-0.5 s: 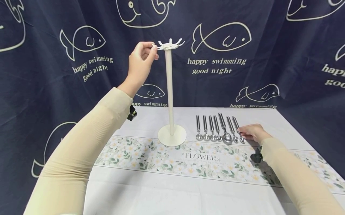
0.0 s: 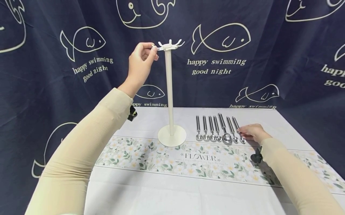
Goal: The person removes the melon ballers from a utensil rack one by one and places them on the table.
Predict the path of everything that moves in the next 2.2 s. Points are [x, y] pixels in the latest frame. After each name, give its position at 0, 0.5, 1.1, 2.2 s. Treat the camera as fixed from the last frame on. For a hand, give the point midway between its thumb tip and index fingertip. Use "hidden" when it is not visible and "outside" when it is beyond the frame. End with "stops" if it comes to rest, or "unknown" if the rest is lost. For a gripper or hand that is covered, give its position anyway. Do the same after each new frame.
right hand: [242, 131] [243, 130] [249, 128] unknown

